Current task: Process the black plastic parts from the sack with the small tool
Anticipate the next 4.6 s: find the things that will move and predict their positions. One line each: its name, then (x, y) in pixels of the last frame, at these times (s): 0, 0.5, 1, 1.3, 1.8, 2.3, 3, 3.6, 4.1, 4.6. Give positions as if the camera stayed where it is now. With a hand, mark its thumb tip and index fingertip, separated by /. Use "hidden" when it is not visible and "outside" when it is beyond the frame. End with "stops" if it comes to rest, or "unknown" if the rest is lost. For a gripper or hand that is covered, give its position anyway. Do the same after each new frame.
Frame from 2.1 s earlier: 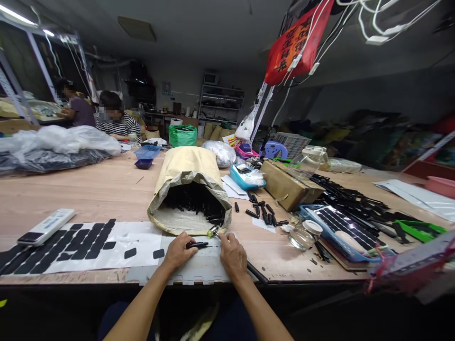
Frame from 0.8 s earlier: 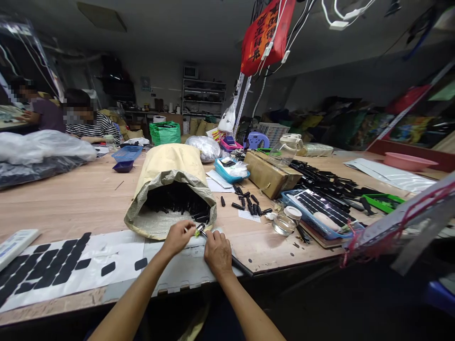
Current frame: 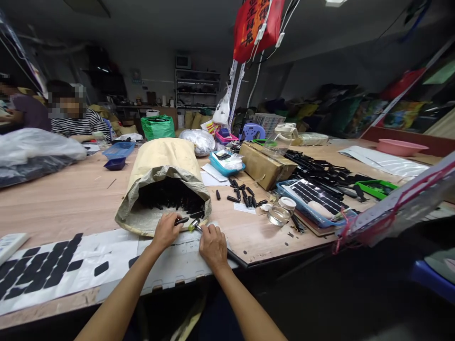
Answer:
small hammer with yellow-green tip: (213, 242) (210, 250) (199, 259) (204, 254) (215, 249) (215, 248) (216, 248) (217, 249) (203, 260) (197, 262)
black plastic part: (181, 222) (176, 242) (176, 242) (176, 243) (180, 264) hidden hidden hidden hidden hidden
left hand: (181, 224)/(183, 221) (176, 245)/(179, 240) (176, 245)/(178, 244) (176, 246)/(179, 243) (181, 272)/(184, 265) unknown
right hand: (204, 235)/(202, 229) (201, 237)/(196, 227) (189, 249)/(183, 239) (195, 243)/(190, 235) (205, 237)/(202, 231) (205, 237)/(202, 231) (205, 239)/(202, 233) (206, 238)/(201, 230) (193, 249)/(186, 240) (188, 250)/(182, 242)

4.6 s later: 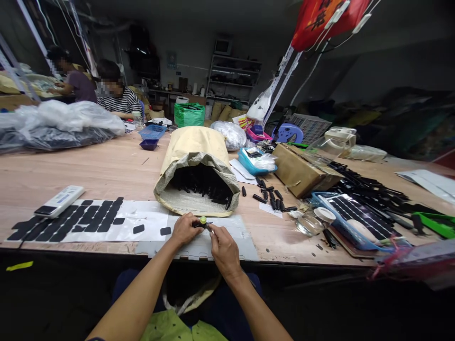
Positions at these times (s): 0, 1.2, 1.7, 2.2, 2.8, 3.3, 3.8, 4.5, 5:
small hammer with yellow-green tip: (222, 243) (239, 237) (240, 237) (240, 235) (239, 236) (239, 239) (229, 240) (240, 237) (240, 235)
black plastic part: hidden hidden hidden hidden (203, 221) (203, 221) (203, 221) (203, 221) (214, 262)
left hand: (202, 227)/(202, 226) (194, 271)/(191, 264) (220, 226)/(219, 229) (219, 203)/(219, 201) (204, 223)/(205, 219) (204, 223)/(204, 220) (203, 223)/(204, 220) (204, 224)/(204, 221) (212, 264)/(213, 259)
right hand: (215, 232)/(209, 223) (230, 225)/(227, 218) (230, 225)/(227, 218) (229, 224)/(227, 218) (230, 224)/(227, 218) (230, 224)/(226, 217) (221, 226)/(215, 219) (230, 223)/(225, 217) (229, 224)/(226, 218)

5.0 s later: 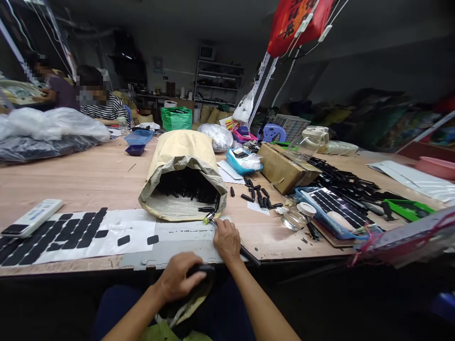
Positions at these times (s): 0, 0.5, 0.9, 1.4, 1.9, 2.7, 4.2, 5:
small hammer with yellow-green tip: (229, 238) (228, 238) (228, 238) (228, 239) (227, 240) (210, 252) (228, 238) (226, 240)
black plastic part: (206, 209) (206, 209) (206, 209) (191, 219) (188, 231) (187, 232) hidden hidden
left hand: (201, 270)/(202, 265) (187, 294)/(188, 289) (204, 210)/(204, 210) (191, 220)/(192, 218) (188, 234)/(190, 231) (188, 235)/(189, 232) (185, 300)/(187, 291) (216, 208)/(214, 208)
right hand: (218, 227)/(215, 221) (219, 227)/(215, 221) (218, 227)/(215, 221) (219, 227)/(215, 221) (219, 228)/(214, 220) (202, 239)/(195, 231) (219, 227)/(215, 220) (217, 230)/(214, 225)

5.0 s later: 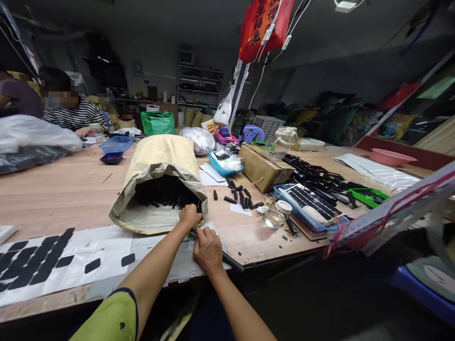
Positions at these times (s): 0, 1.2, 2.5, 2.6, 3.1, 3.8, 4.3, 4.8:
black plastic part: hidden (170, 246) (171, 247) (171, 246) (189, 323) hidden hidden hidden
left hand: (199, 215)/(197, 214) (169, 248)/(171, 245) (172, 250)/(171, 247) (172, 249)/(171, 246) (187, 331)/(191, 321) (188, 278)/(187, 286) (184, 197)/(179, 198) (173, 244)/(174, 239)

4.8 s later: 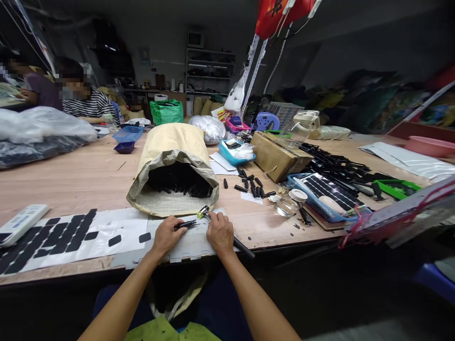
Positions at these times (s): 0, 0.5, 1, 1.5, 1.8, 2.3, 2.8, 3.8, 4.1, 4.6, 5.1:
small hammer with yellow-green tip: (224, 232) (220, 234) (211, 242) (217, 232) (226, 231) (227, 230) (227, 231) (226, 230) (226, 230) (211, 241) (205, 240)
black plastic part: (186, 224) (187, 226) (186, 227) (187, 227) (187, 227) (179, 281) hidden hidden hidden hidden hidden
black plastic part: hidden hidden hidden hidden hidden hidden hidden (185, 215) (188, 223) (187, 224) (182, 224)
left hand: (185, 226)/(185, 223) (185, 229)/(185, 227) (185, 230)/(184, 227) (185, 230)/(184, 228) (185, 229)/(184, 228) (184, 284)/(185, 278) unknown
right hand: (212, 222)/(209, 215) (212, 222)/(207, 213) (201, 230)/(195, 222) (208, 221)/(203, 213) (215, 220)/(212, 213) (214, 220)/(212, 213) (214, 219)/(212, 213) (214, 220)/(212, 213) (215, 219)/(212, 213) (204, 228)/(197, 220) (198, 228)/(191, 221)

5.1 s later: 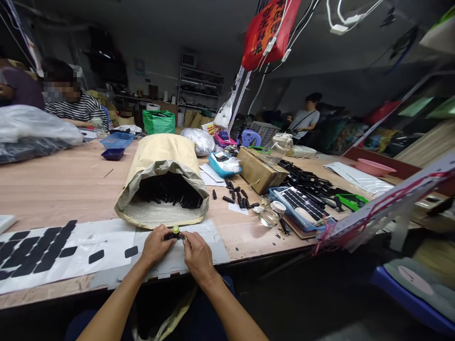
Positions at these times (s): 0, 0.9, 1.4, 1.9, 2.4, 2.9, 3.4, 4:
small hammer with yellow-green tip: (196, 252) (214, 236) (215, 236) (214, 236) (215, 237) (214, 237) (215, 238) (203, 251)
black plastic part: hidden hidden hidden hidden hidden (177, 205) (176, 235) (176, 235)
left hand: (174, 238)/(175, 238) (181, 290)/(182, 284) unknown
right hand: (188, 240)/(181, 232) (204, 225)/(199, 220) (205, 225)/(199, 220) (204, 225)/(199, 220) (203, 225)/(199, 220) (202, 225)/(199, 219) (203, 225)/(199, 220) (196, 239)/(190, 231)

